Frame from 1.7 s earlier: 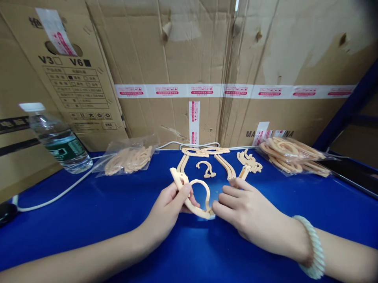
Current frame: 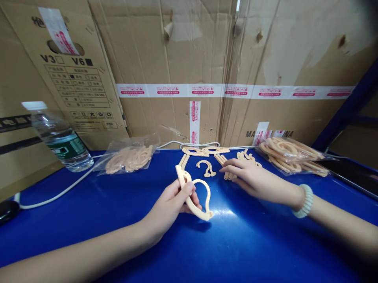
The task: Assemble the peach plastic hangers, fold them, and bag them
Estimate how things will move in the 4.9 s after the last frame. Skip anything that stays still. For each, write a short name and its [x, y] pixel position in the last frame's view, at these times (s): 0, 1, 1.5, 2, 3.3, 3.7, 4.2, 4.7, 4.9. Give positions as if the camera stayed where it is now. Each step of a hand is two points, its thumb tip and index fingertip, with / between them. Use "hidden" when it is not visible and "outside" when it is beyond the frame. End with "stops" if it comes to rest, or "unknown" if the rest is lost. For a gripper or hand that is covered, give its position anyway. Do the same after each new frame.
peach folding hanger body: [190, 198] [193, 186] [197, 203] [198, 202] [179, 218] [186, 209] [190, 203] [190, 192] [183, 194]
small peach hanger extension: [187, 177] [235, 187] [237, 231] [241, 225] [250, 159] hidden hidden hidden hidden
peach hanger hook: [205, 186] [202, 228] [193, 235] [193, 235] [192, 219] [204, 201] [219, 186] [227, 187] [225, 190]
left hand: [198, 180]/[195, 192] [195, 188]/[201, 175] [197, 201]/[205, 195] [201, 200]/[201, 198] [197, 185]/[195, 199] [194, 177]/[189, 185] [187, 174]/[181, 169] [209, 216]/[209, 216] [211, 219]/[204, 220]
right hand: [233, 177]/[219, 173] [225, 177]/[223, 175] [215, 197]/[210, 194] [214, 193]/[219, 212] [252, 158]/[246, 164] [235, 174]/[223, 171] [213, 223]/[212, 219] [212, 224]/[215, 216] [211, 228]/[214, 220]

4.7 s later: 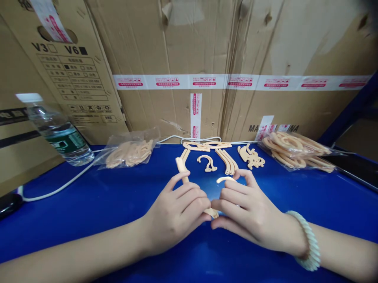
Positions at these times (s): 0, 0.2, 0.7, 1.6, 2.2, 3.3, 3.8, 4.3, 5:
peach folding hanger body: [190, 187] [183, 188] [168, 170] [176, 167] [177, 161] stops
peach hanger hook: [229, 182] [227, 185] [228, 189] [226, 171] [212, 162] stops
peach folding hanger body: [200, 145] [200, 145] [200, 145] [200, 145] [200, 145] hidden [221, 124] [214, 192] [207, 195]
curved peach hanger arm: hidden hidden hidden hidden hidden hidden hidden [215, 202] [217, 210]
left hand: [209, 211]/[210, 211] [212, 214]/[204, 214] [197, 197]/[198, 203] [182, 176]/[180, 172] [189, 185]/[189, 188] [187, 188]/[188, 193] [186, 184]/[192, 184] [218, 228]/[225, 199] [202, 192]/[206, 186]
right hand: [212, 219]/[215, 211] [211, 224]/[214, 215] [215, 196]/[216, 200] [223, 175]/[217, 173] [222, 162]/[215, 158] unknown

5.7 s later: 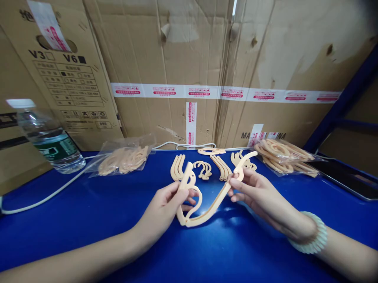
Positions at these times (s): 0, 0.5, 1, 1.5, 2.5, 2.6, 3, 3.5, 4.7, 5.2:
peach folding hanger body: [195, 200] [191, 230] [189, 249] [188, 260] [177, 215] [178, 215] [183, 211] [195, 211] [190, 208] [186, 202]
small peach hanger extension: [244, 161] [247, 192] [250, 212] [263, 259] [248, 160] hidden hidden hidden hidden hidden
curved peach hanger arm: [215, 206] [195, 215] [193, 227] [193, 234] [192, 214] [193, 213] [195, 209] [213, 207] [244, 191] [240, 154]
small peach hanger extension: hidden hidden hidden hidden [174, 195] [174, 195] [182, 190] [193, 188] [184, 187] [180, 182]
peach hanger hook: [198, 198] hidden hidden hidden [181, 206] [183, 206] [188, 203] [205, 201] [205, 194] [199, 189]
left hand: [192, 188]/[195, 195] [208, 210]/[205, 208] [207, 214]/[199, 236] [210, 219]/[199, 243] [191, 183]/[199, 186] [191, 184]/[200, 184] [181, 180]/[190, 181] [204, 202]/[204, 195] [196, 185]/[194, 207] [192, 182]/[188, 200]
right hand: [228, 180]/[233, 181] [219, 203]/[226, 202] [226, 211]/[214, 216] [229, 234]/[209, 230] [247, 163]/[245, 161] [239, 171]/[232, 163] [210, 260]/[189, 238] [210, 236]/[210, 235] [223, 221]/[223, 231] [242, 170]/[233, 173]

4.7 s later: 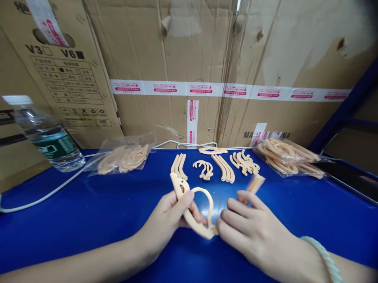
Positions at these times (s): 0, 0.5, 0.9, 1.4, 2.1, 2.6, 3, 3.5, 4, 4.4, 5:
peach folding hanger body: [190, 211] [187, 204] [186, 206] [185, 206] [192, 194] [196, 196] [198, 194] [193, 188] [198, 202] [198, 213] [192, 224]
curved peach hanger arm: [248, 194] [243, 154] [227, 165] [231, 166] [233, 169] stops
small peach hanger extension: [185, 188] [180, 183] [181, 184] [181, 183] [200, 179] [207, 185] [205, 201] [231, 190] [230, 202] [237, 227] [220, 235]
peach hanger hook: [207, 196] [200, 190] [200, 192] [202, 192] [221, 221] [220, 230] [210, 220] [204, 221] [192, 240] [191, 242] [192, 259]
left hand: [197, 187]/[194, 209] [193, 183]/[189, 202] [192, 184]/[188, 203] [191, 184]/[189, 204] [200, 196]/[204, 195] [200, 200]/[205, 188] [197, 199]/[203, 191] [191, 192]/[198, 184] [196, 205]/[204, 195] [200, 214]/[199, 213] [201, 208]/[197, 223]
right hand: [226, 225]/[225, 235] [245, 170]/[235, 173] [239, 176]/[232, 176] [239, 177]/[232, 178] [232, 204]/[214, 185] [230, 217]/[211, 193] [227, 212]/[215, 202] [228, 192]/[229, 189] [222, 203]/[224, 214] [215, 213]/[218, 228] [221, 233]/[222, 246]

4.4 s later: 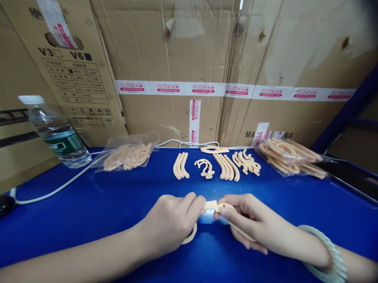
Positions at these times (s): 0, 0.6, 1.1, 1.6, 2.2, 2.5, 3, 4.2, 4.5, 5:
peach folding hanger body: [200, 208] [193, 219] [176, 213] [177, 214] [191, 203] [194, 202] [193, 196] [165, 167] [165, 167] [175, 167]
small peach hanger extension: [236, 222] [220, 229] [253, 155] [246, 162] hidden hidden hidden hidden hidden hidden
peach hanger hook: [192, 235] [192, 251] [192, 226] [199, 220] [206, 189] [224, 188] [228, 193] [228, 204] [226, 197] [222, 159]
left hand: [201, 209]/[200, 209] [202, 204]/[198, 218] [197, 188]/[197, 196] [197, 188]/[196, 191] [199, 184]/[193, 183] [197, 182]/[191, 174] [210, 223]/[214, 216] [174, 177]/[181, 179] [173, 173]/[177, 168] [176, 178]/[179, 173]
right hand: [216, 208]/[218, 223] [221, 226]/[222, 239] [255, 152]/[248, 154] [254, 170]/[237, 166] [218, 229]/[203, 214] [218, 224]/[214, 218] [217, 231]/[215, 223] [219, 212]/[218, 211] [221, 203]/[218, 202] [224, 172]/[214, 166]

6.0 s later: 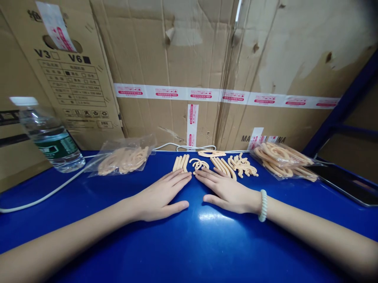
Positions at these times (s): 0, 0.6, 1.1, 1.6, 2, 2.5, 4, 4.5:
folded peach plastic hanger: [211, 153] [211, 153] [211, 153] [211, 153] [212, 153] [212, 153] [216, 182] [212, 207]
left hand: [187, 204]/[192, 177] [184, 197]/[193, 181] [183, 196]/[191, 189] [184, 196]/[192, 191] [186, 200]/[195, 201] [185, 198]/[193, 201] [192, 195]/[195, 179] [201, 208]/[203, 199]
right hand: [201, 201]/[194, 176] [245, 170]/[236, 161] [240, 176]/[233, 165] [241, 159]/[238, 155] [218, 153]/[216, 150] [216, 154]/[215, 150] [229, 165]/[224, 163] [224, 188]/[220, 183]

